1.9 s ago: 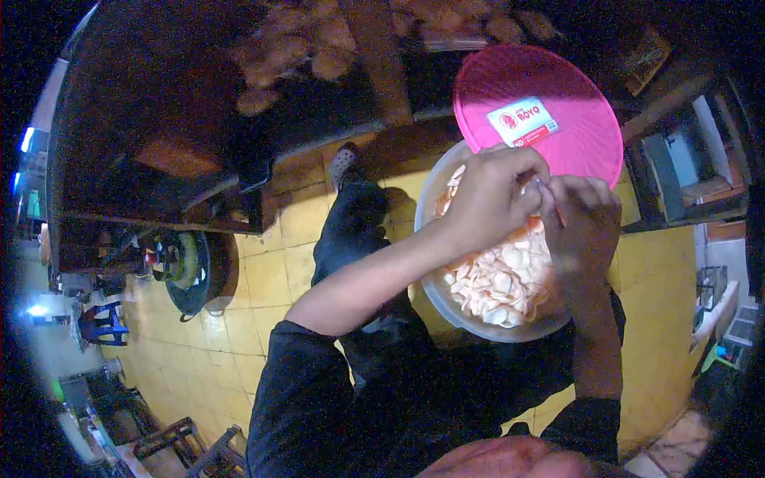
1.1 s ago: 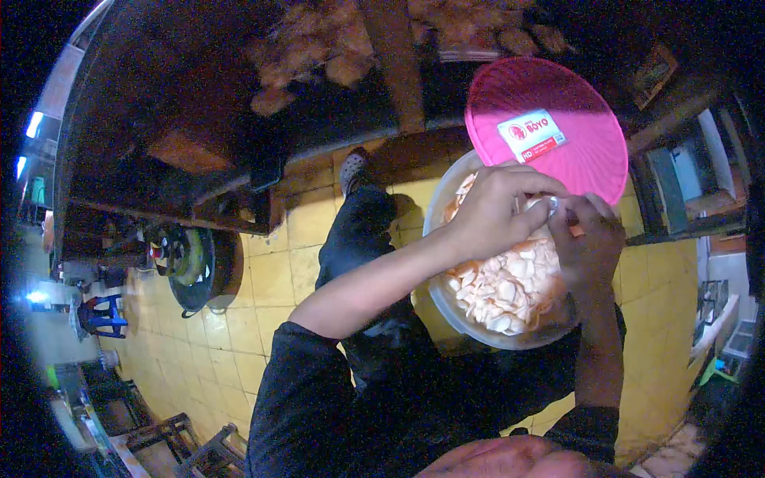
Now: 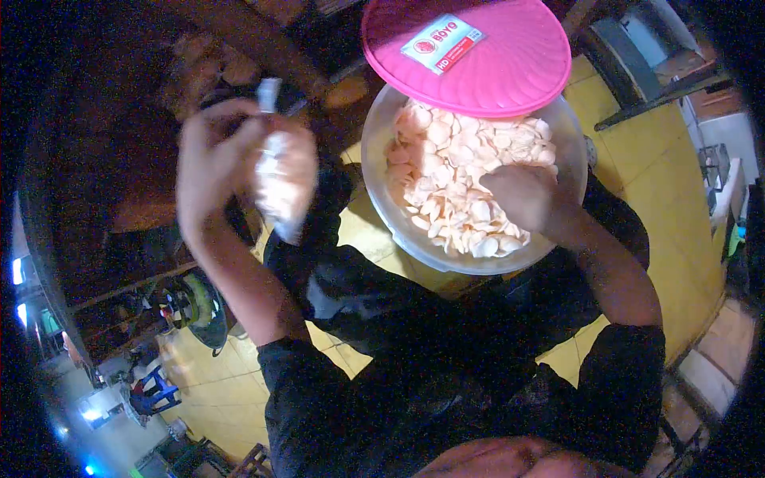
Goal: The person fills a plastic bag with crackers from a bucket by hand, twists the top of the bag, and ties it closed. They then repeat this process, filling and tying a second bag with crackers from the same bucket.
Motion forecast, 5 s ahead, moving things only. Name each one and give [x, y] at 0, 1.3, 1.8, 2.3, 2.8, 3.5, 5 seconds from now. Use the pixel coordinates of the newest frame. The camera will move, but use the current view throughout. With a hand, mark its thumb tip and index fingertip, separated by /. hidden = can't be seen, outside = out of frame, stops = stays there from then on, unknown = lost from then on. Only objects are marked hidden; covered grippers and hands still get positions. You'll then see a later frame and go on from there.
clear plastic bag: hidden hidden hidden hidden [504, 56] [493, 73] [417, 77]
BOYO pack of plastic bags: [442, 44] [450, 43] [450, 61] [480, 90] [453, 58] [431, 49] [431, 49]
single pale cracker: hidden [576, 361] [533, 387] hidden hidden hidden hidden
left hand: [260, 116]/[265, 111] [418, 46]/[419, 37] [421, 41]/[418, 30] [469, 78]/[464, 56] [438, 57]/[439, 42] [508, 106]/[492, 90] [388, 73]/[397, 62]
right hand: [495, 190]/[493, 184] [619, 324]/[608, 330] [555, 295]/[533, 292] [494, 69]/[495, 56] [535, 42]/[535, 26] [488, 75]/[491, 48] [451, 179]/[442, 170]

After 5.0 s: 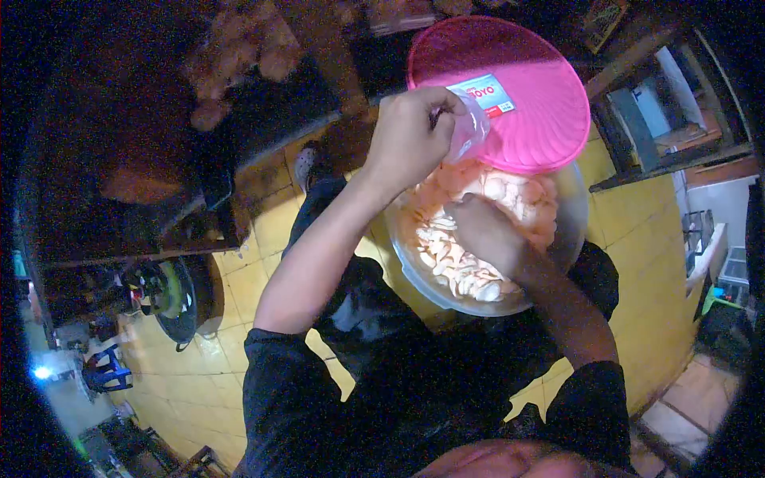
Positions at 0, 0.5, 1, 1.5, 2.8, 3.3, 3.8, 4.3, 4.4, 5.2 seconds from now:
clear plastic bag: [469, 127] [491, 134] [477, 124] [453, 110] [450, 127] [464, 124] [479, 174] [519, 193] [520, 195] [523, 202]
handful of crackers: hidden [536, 178] [509, 186] [522, 186] [508, 166] hidden hidden hidden hidden hidden
left hand: [444, 116]/[453, 108] [481, 140]/[493, 127] [524, 171]/[513, 156] [498, 152]/[507, 139] [495, 166]/[508, 142] [509, 162]/[513, 149] [463, 150]/[477, 148] [516, 167]/[518, 176] [515, 171]/[516, 178] [524, 220]/[545, 177]
right hand: [464, 223]/[456, 213] [532, 185]/[518, 162] [497, 197]/[500, 165] [513, 161]/[512, 154] [509, 186]/[501, 155] [494, 184]/[497, 181] [503, 257]/[488, 228] [492, 291]/[478, 255] [495, 289]/[482, 255] [554, 230]/[541, 206]

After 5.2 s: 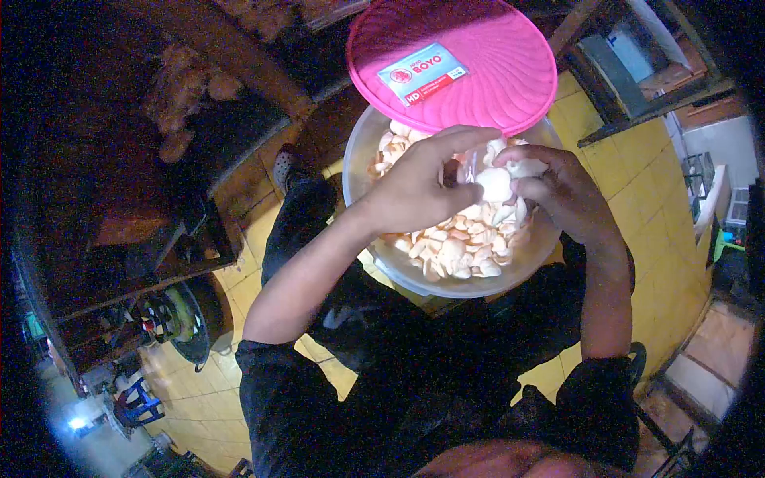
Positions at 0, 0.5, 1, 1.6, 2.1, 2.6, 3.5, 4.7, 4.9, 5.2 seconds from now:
clear plastic bag: [475, 167] [477, 170] [464, 164] [460, 164] [468, 165] [466, 181] [442, 164] [470, 204] [473, 215] [502, 174]
handful of crackers: [507, 179] [495, 162] [493, 165] [473, 174] [476, 161] hidden hidden hidden hidden hidden
left hand: [480, 186]/[496, 135] [479, 189]/[493, 137] [463, 155]/[467, 129] [461, 160]/[461, 143] [452, 147]/[459, 125] [482, 161]/[482, 142] [426, 147]/[442, 139] [482, 181]/[496, 174] [495, 190]/[502, 185] [487, 148]/[508, 184]
right hand: [519, 192]/[502, 168] [504, 167]/[495, 145] [491, 177]/[485, 153] [482, 178]/[473, 148] [498, 173]/[489, 164] [476, 163]/[484, 144] [499, 170]/[499, 161] [557, 109]/[542, 102] [506, 135]/[485, 124] [540, 115]/[517, 112]

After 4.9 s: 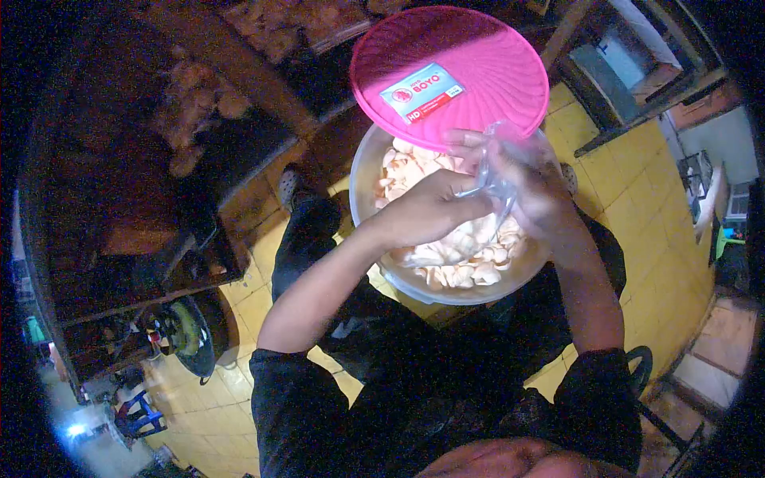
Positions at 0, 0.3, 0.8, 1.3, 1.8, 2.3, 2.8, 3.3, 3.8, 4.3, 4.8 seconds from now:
clear plastic bag: [472, 221] [497, 182] [417, 104] [421, 85] [475, 195] [457, 147] [458, 165] [480, 162] [464, 178] [458, 159] [457, 156]
left hand: [491, 197]/[499, 193] [482, 158]/[505, 193] [469, 122]/[469, 132] [449, 127]/[471, 137] [455, 155]/[444, 151] [464, 144]/[454, 126] [452, 129]/[451, 116] [476, 132]/[474, 117] [461, 146]/[455, 128] [451, 144]/[445, 138] [445, 138]/[451, 127]
right hand: [498, 146]/[479, 137] [528, 125]/[508, 124] [489, 154]/[506, 154] [508, 141]/[503, 139] [466, 150]/[467, 141] [465, 129]/[462, 110] [471, 121]/[461, 103] [484, 116]/[483, 108] [472, 140]/[469, 126] [467, 140]/[465, 123] [470, 144]/[472, 129]

